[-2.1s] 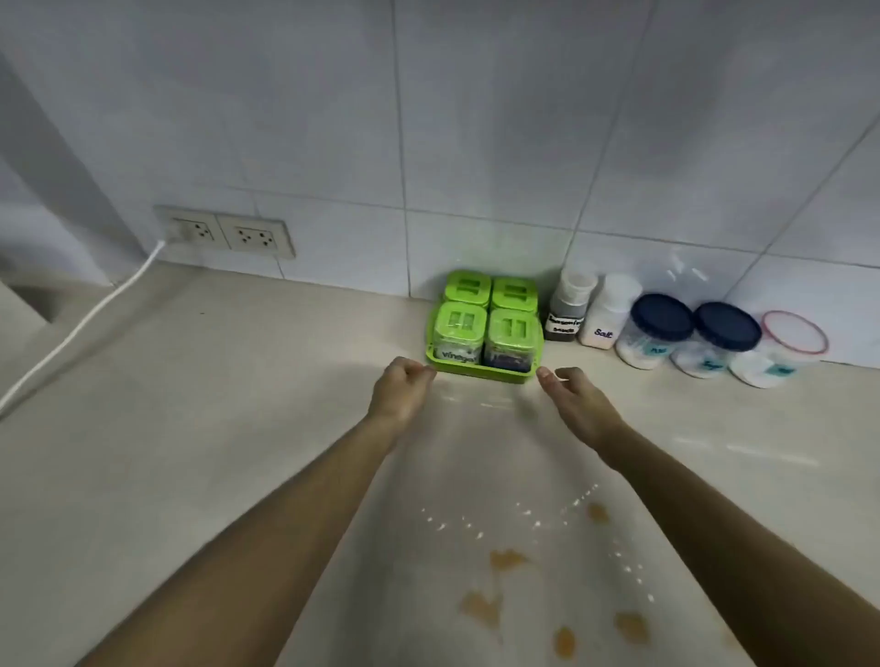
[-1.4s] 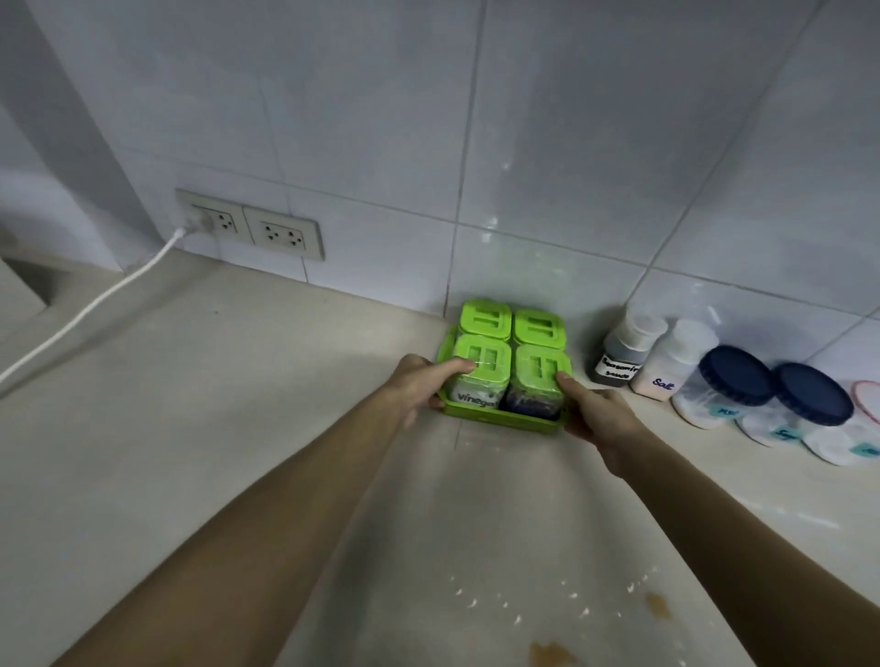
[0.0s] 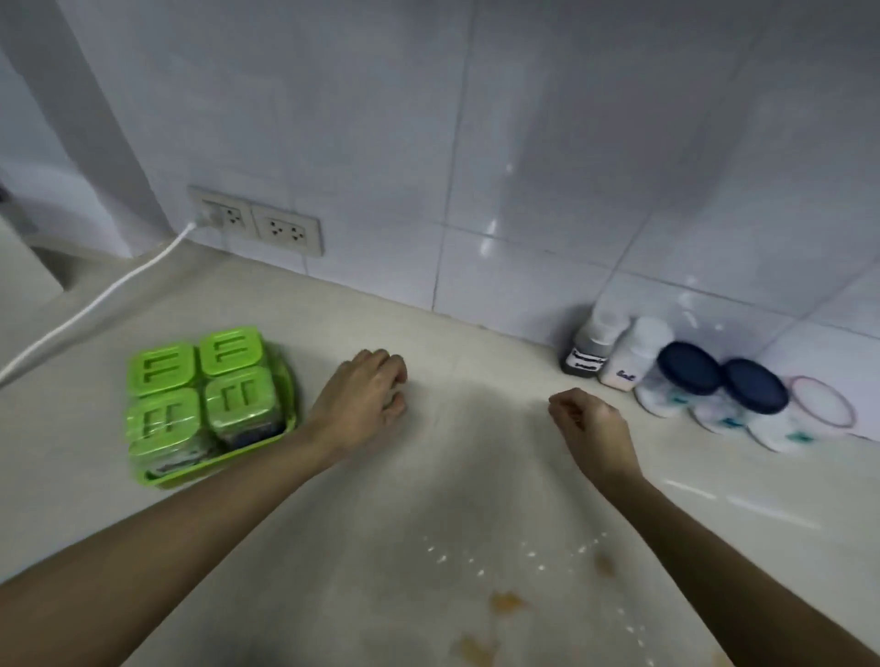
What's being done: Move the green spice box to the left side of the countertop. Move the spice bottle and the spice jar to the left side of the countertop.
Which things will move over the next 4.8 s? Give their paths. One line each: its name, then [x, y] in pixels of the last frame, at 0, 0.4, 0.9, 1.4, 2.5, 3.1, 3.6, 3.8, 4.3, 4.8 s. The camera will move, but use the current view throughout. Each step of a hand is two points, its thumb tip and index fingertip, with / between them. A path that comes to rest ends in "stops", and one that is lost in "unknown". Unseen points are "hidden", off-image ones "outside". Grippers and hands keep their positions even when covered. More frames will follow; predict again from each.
dark spice bottle: [593, 344] [593, 344] [585, 350] [434, 351] [296, 333] [288, 327] stops
white salt bottle: [635, 353] [635, 353] [628, 357] [505, 348] [331, 323] stops
blue-lidded spice jar: [677, 380] [677, 380] [677, 380] [677, 380] [677, 380] [677, 380] [685, 382] [677, 380] [470, 380] [313, 382]
blue-lidded spice jar: [740, 396] [740, 396] [740, 396] [740, 396] [740, 396] [740, 396] [717, 396] [713, 392] [547, 384] [376, 371]
left hand: [408, 394]/[402, 388] [584, 358]/[590, 325] [600, 343]/[607, 315] [439, 338]/[436, 303] [297, 326]/[292, 289] [542, 393]/[547, 377] [698, 396]/[690, 354] [688, 391]/[683, 355] [487, 400]/[483, 349] [335, 402]/[318, 352]
right hand: [563, 407]/[561, 405] [667, 368]/[674, 334] [632, 348]/[646, 319] [495, 339]/[505, 303] [325, 318]/[332, 277] [664, 414]/[672, 380] [726, 416]/[740, 363] [716, 409]/[734, 363] [547, 398]/[550, 346] [368, 390]/[373, 333]

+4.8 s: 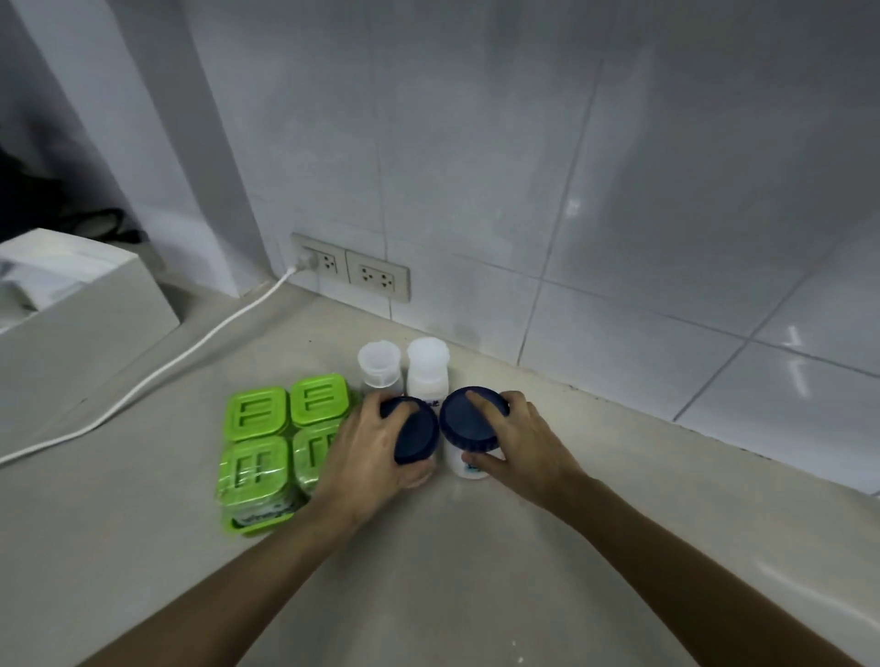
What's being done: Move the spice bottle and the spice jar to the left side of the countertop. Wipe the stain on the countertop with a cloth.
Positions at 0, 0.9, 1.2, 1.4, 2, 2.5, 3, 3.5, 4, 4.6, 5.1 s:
clear jar with red-rimmed lid: outside outside outside outside outside [510, 520] [455, 502] [442, 499] stops
left hand: [433, 464]/[419, 407] [603, 577]/[604, 571] [867, 632]/[833, 581] outside/[840, 572] [810, 607]/[755, 562] [419, 638]/[413, 610] outside/[406, 660] outside outside outside outside
right hand: [467, 453]/[474, 389] [733, 568]/[760, 536] outside outside outside [484, 572]/[553, 482] [414, 551]/[489, 487] outside outside outside outside

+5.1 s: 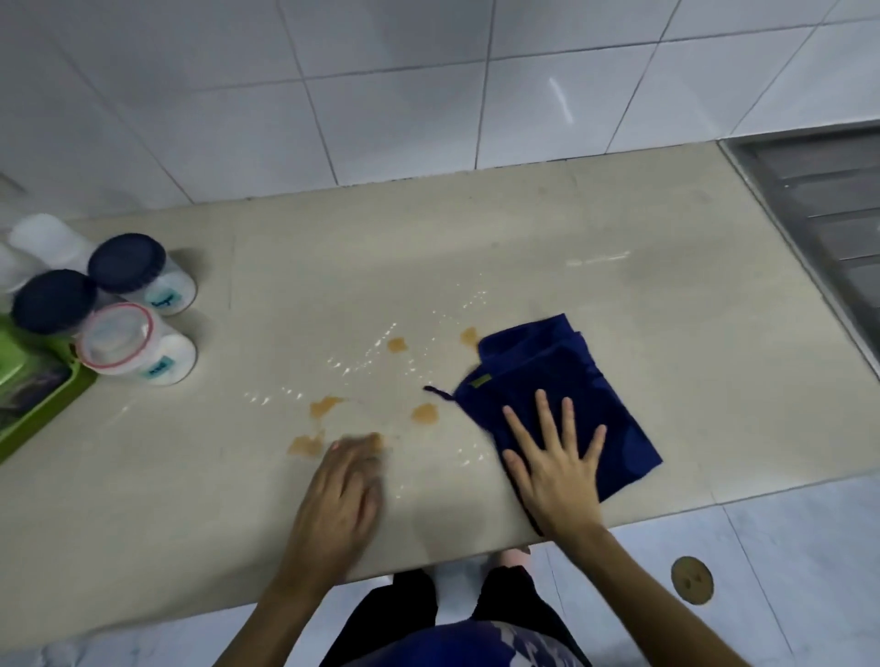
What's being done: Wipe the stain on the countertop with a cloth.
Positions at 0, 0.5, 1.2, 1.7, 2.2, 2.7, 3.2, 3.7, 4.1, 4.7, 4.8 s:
dark blue cloth: [553, 410] [494, 428] [368, 435] [423, 405] [344, 377] [263, 394] [282, 388] [405, 352] [290, 399] [435, 361] [456, 353]
left hand: [370, 482]/[374, 457] [294, 495]/[289, 458] [226, 484]/[204, 444] [223, 483]/[196, 441] [223, 482]/[195, 443] [233, 483]/[204, 442] [232, 484]/[207, 444] [225, 482]/[200, 444] [231, 476]/[201, 440] [371, 408]/[351, 372] [372, 407]/[353, 371]
right hand: [509, 452]/[516, 409] [434, 458]/[458, 403] [334, 474]/[358, 415] [389, 427]/[415, 380] [339, 402]/[345, 359] [259, 426]/[252, 385] [264, 426]/[266, 383] [391, 377]/[397, 338] [293, 428]/[286, 387] [419, 392]/[413, 353] [448, 378]/[438, 341]

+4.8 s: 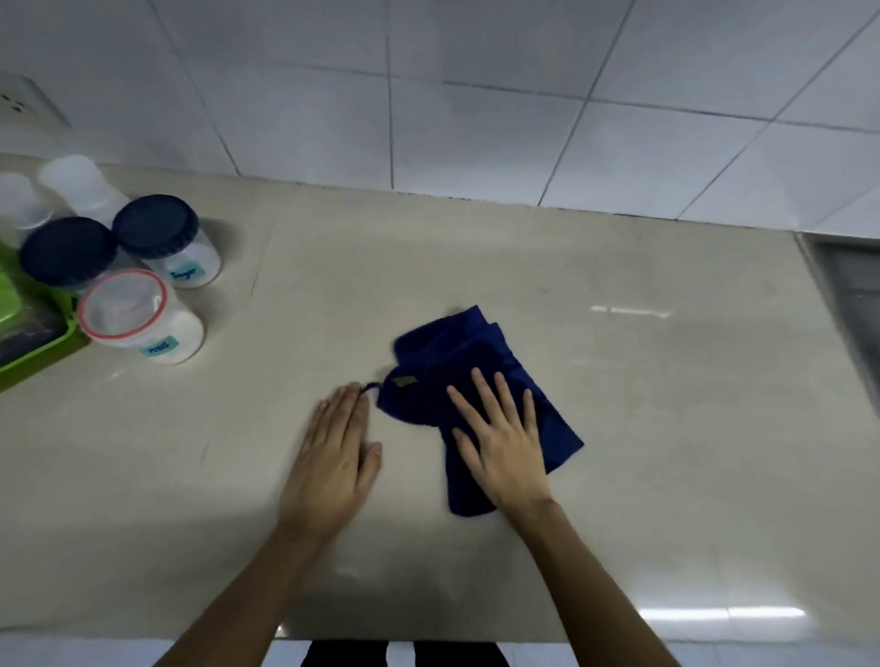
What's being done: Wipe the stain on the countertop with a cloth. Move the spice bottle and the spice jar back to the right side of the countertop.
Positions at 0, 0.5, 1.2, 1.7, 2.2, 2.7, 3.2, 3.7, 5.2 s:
dark blue cloth: [478, 407] [520, 359] [494, 411] [564, 431] [608, 482] [605, 463] [500, 439] [676, 498] hidden
left hand: [372, 441]/[360, 395] [372, 443]/[359, 397] [370, 444]/[356, 400] [367, 444]/[356, 399] [364, 448]/[352, 403] [365, 447]/[354, 402] [369, 448]/[357, 403] [452, 478]/[434, 437] [154, 438]/[135, 411]
right hand: [461, 427]/[458, 384] [471, 378]/[484, 340] [454, 438]/[464, 392] [491, 450]/[523, 410] [539, 486]/[578, 446] [577, 485]/[591, 447] [442, 466]/[456, 423] [649, 524]/[650, 480] [96, 351]/[124, 278]

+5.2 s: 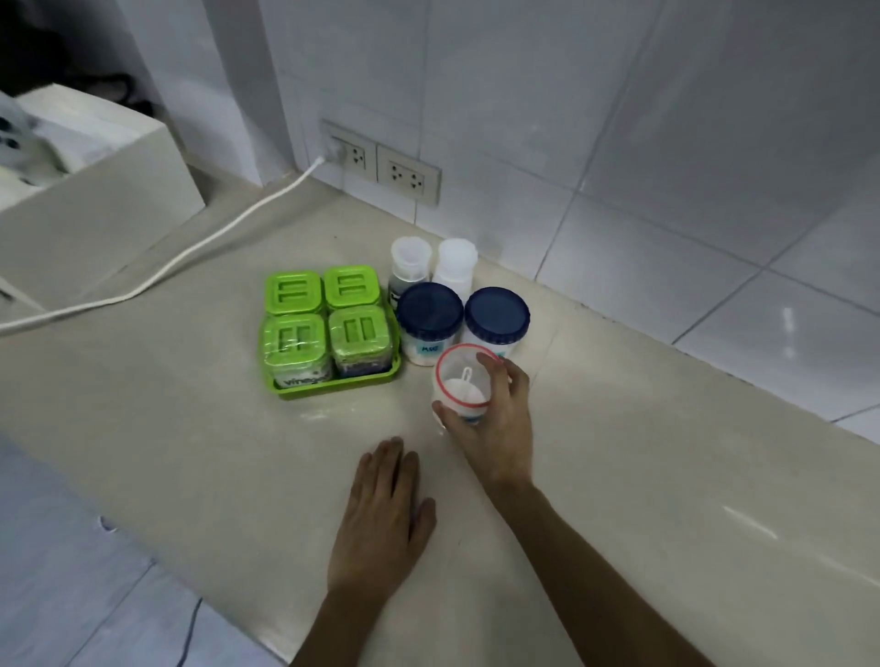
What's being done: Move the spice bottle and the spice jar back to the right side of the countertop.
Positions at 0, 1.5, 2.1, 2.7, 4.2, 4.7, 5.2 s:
white salt bottle: [455, 267] [455, 267] [455, 267] [455, 267] [455, 267] [455, 267] [447, 283]
blue-lidded spice jar: [429, 323] [429, 323] [429, 323] [436, 322] [820, 411] [822, 418] [822, 418]
blue-lidded spice jar: [495, 325] [495, 325] [495, 325] [494, 331] outside outside outside
clear jar with red-rimmed lid: [466, 384] outside hidden hidden outside stops
left hand: [426, 503]/[409, 463] [731, 545]/[717, 514] [463, 390]/[459, 354] [455, 345]/[422, 301] [848, 421]/[832, 386] [507, 351]/[504, 348] [422, 270]/[422, 228]
right hand: [434, 410]/[478, 357] outside [560, 392]/[572, 343] [486, 344]/[498, 300] outside [619, 385]/[616, 371] [446, 275]/[437, 234]

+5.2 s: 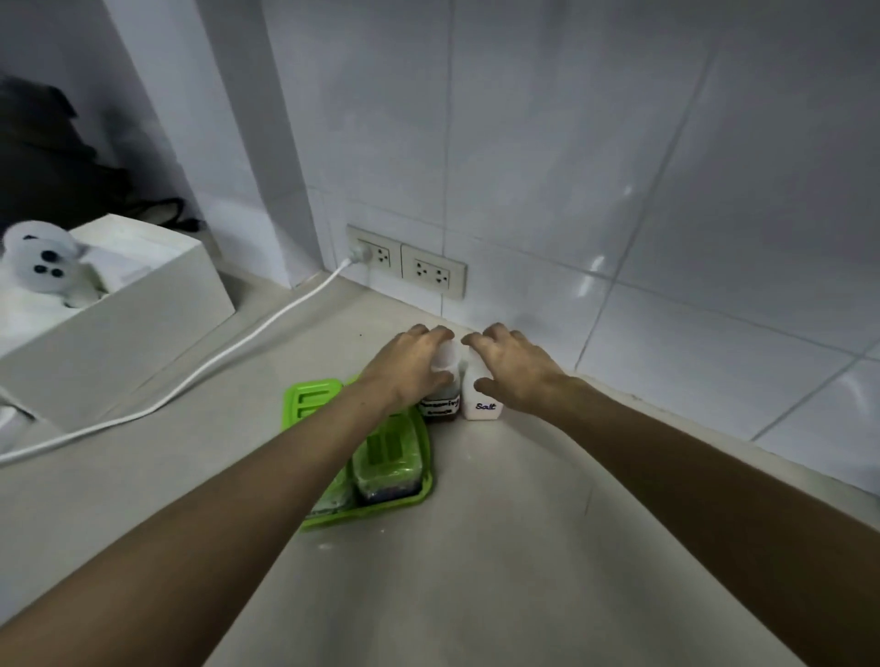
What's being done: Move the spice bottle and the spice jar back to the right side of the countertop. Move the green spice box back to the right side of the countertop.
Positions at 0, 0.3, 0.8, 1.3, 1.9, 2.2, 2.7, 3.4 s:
green spice box: [364, 454] [364, 454] [364, 454] [364, 454] [364, 454] [364, 454] [348, 445] [693, 478]
dark spice bottle: [441, 385] [470, 403] [760, 465] [858, 464] [834, 456] stops
white salt bottle: [480, 385] [521, 401] [853, 470] outside outside stops
left hand: [452, 374]/[450, 328] [498, 401]/[493, 354] [798, 470]/[789, 421] outside [735, 525]/[727, 502] [476, 580]/[475, 573] [298, 460]/[301, 462] [629, 461]/[623, 456]
right hand: [479, 378]/[466, 333] [538, 405]/[537, 356] outside/[879, 415] outside [826, 531]/[818, 508] [526, 533]/[526, 515] [401, 442]/[408, 458] [746, 507]/[724, 527]

